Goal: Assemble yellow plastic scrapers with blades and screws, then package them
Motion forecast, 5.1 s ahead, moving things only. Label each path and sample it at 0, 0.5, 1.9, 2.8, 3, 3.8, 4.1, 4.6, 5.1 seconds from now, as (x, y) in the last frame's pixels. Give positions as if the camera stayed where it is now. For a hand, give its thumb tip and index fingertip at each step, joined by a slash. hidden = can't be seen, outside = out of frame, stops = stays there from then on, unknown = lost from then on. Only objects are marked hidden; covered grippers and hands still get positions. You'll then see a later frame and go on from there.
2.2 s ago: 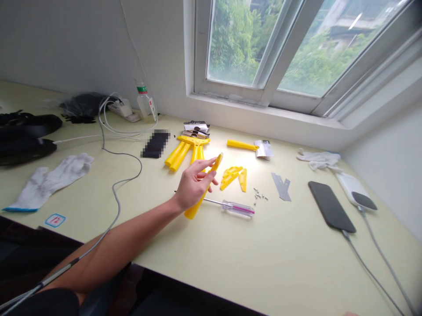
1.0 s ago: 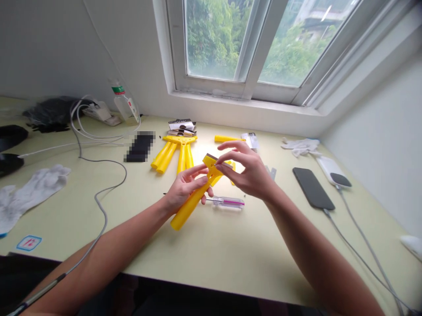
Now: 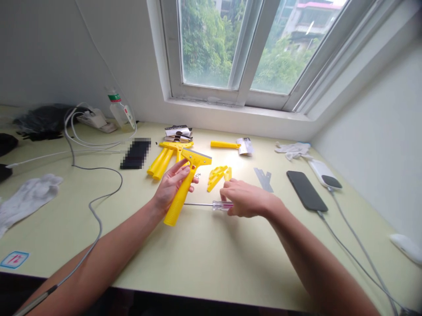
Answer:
screwdriver with clear purple handle: (214, 205) (279, 160) (264, 153) (266, 153) (265, 153) (249, 170) (254, 164) (251, 165) (257, 158)
left hand: (191, 169)/(191, 156) (196, 173)/(196, 160) (197, 175)/(198, 164) (198, 176)/(198, 164) (198, 176)/(198, 165) (196, 175)/(196, 165) (197, 175)/(197, 166) (198, 177)/(197, 167) (199, 176)/(196, 163)
right hand: (232, 211)/(228, 205) (301, 145)/(305, 149) (286, 133)/(289, 144) (292, 137)/(292, 143) (291, 136)/(291, 143) (273, 187)/(265, 172) (275, 175)/(275, 155) (269, 163)/(272, 142) (278, 147)/(282, 130)

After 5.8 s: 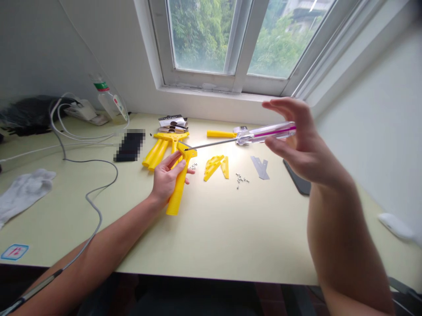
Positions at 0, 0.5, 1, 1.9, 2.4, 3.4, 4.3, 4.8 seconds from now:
yellow scraper with blade: (181, 178) (181, 178) (181, 181) (182, 180) (181, 179) (180, 177) (218, 152) (226, 145)
screwdriver with clear purple handle: (243, 139) (241, 139) (240, 139) (240, 143) (239, 143) (225, 203) stops
left hand: (189, 162)/(186, 149) (189, 161)/(186, 149) (190, 163)/(188, 152) (189, 161)/(186, 150) (188, 162)/(186, 149) (182, 159)/(181, 147) (196, 130)/(195, 126) (188, 120)/(170, 111)
right hand: (266, 137)/(266, 111) (260, 139)/(270, 105) (264, 137)/(268, 111) (263, 133)/(263, 121) (258, 136)/(259, 119) (242, 206)/(239, 192) (236, 139)/(236, 127) (243, 133)/(243, 131)

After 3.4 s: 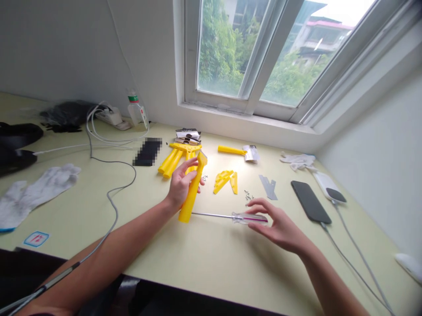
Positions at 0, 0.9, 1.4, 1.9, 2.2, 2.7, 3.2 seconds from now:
yellow scraper with blade: (194, 186) (232, 166) (241, 161) (275, 145) (274, 146) (244, 156) (228, 162)
black and white packaging sleeve: hidden hidden (196, 132) (208, 134) (221, 165) (220, 172) (224, 170)
left hand: (198, 169)/(197, 159) (212, 144)/(211, 141) (202, 133)/(186, 124) (212, 147)/(213, 121) (218, 185)/(228, 164) (220, 187)/(235, 170) (224, 183)/(245, 167)
right hand: (251, 222)/(248, 208) (250, 157)/(249, 146) (258, 153)/(256, 150) (300, 139)/(301, 134) (305, 139)/(307, 134) (264, 147)/(264, 144) (230, 165)/(232, 154)

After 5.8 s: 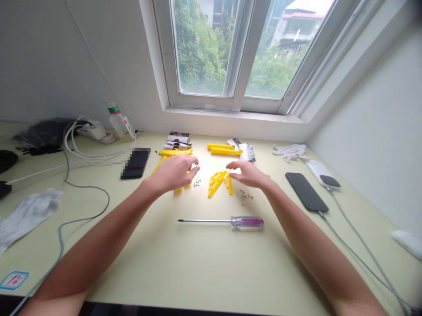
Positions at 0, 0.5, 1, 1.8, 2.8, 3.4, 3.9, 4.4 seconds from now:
yellow scraper handle: (179, 165) (178, 161) (177, 158) (197, 165) (204, 177) (212, 194) (213, 198) (204, 211)
metal scraper blade: hidden hidden (264, 181) (263, 181) (263, 170) (252, 182) (247, 179) (234, 186)
right hand: (233, 172)/(228, 167) (267, 172)/(263, 166) (268, 192)/(261, 167) (266, 190)/(256, 168) (265, 167)/(262, 142) (250, 176)/(246, 141) (242, 173)/(240, 144) (231, 179)/(225, 156)

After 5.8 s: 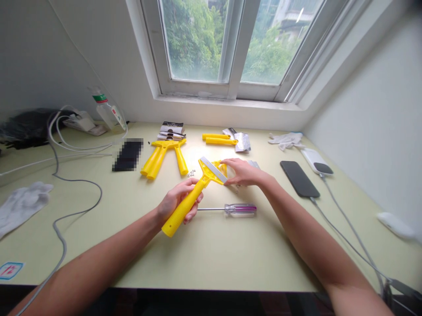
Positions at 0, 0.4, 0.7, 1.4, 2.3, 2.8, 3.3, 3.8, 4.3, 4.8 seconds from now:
yellow scraper handle: (192, 197) (195, 201) (196, 203) (198, 205) (198, 208) (198, 207) (189, 221) (188, 220) (173, 197) (175, 200)
metal scraper blade: (214, 170) (218, 174) (219, 176) (221, 178) (222, 176) (223, 175) (208, 185) (207, 183) (182, 163) (186, 165)
yellow plastic clamp plate: hidden (228, 157) (238, 149) (235, 169) (220, 182) (219, 180) (206, 191) (205, 189) (182, 168) (185, 171)
left hand: (196, 187)/(202, 185) (198, 189)/(204, 190) (199, 192)/(205, 193) (201, 195)/(206, 194) (201, 196)/(206, 194) (201, 196)/(205, 194) (207, 191)/(207, 195) (207, 190)/(204, 194) (185, 169)/(182, 175) (187, 171)/(185, 177)
right hand: (225, 183)/(219, 164) (229, 157)/(228, 158) (249, 140)/(245, 144) (226, 166)/(221, 157) (214, 173)/(215, 169) (213, 173)/(214, 169) (203, 184)/(205, 186) (206, 180)/(206, 183) (199, 171)/(195, 172) (201, 174)/(197, 173)

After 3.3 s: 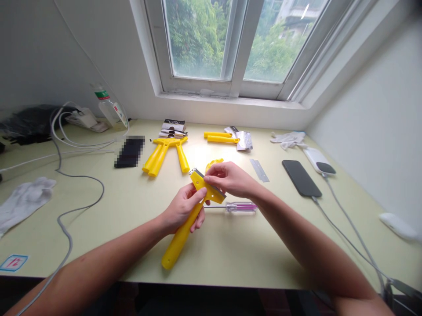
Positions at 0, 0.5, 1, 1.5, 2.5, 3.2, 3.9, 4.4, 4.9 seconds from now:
yellow scraper handle: (190, 218) (189, 216) (175, 194) (176, 197) (182, 214) (189, 185) (178, 198) stops
metal scraper blade: (209, 183) (208, 181) (184, 160) (187, 163) (198, 170) (210, 171) (193, 162) (191, 160) (190, 160)
yellow plastic clamp plate: (207, 188) (206, 186) (182, 165) (185, 168) (198, 179) (204, 174) (192, 168) (190, 167) (189, 166)
left hand: (208, 188)/(208, 192) (208, 187)/(205, 192) (186, 166)/(183, 172) (188, 168)/(186, 175) (208, 183)/(203, 188) (200, 188)/(194, 163) (197, 181)/(195, 182) (195, 176)/(190, 183) (193, 175)/(189, 184)
right hand: (204, 182)/(206, 184) (207, 177)/(207, 181) (200, 168)/(196, 169) (202, 171)/(198, 171) (197, 176)/(198, 167) (203, 172)/(202, 156) (245, 185)/(240, 183) (240, 188)/(237, 190) (244, 184)/(240, 183)

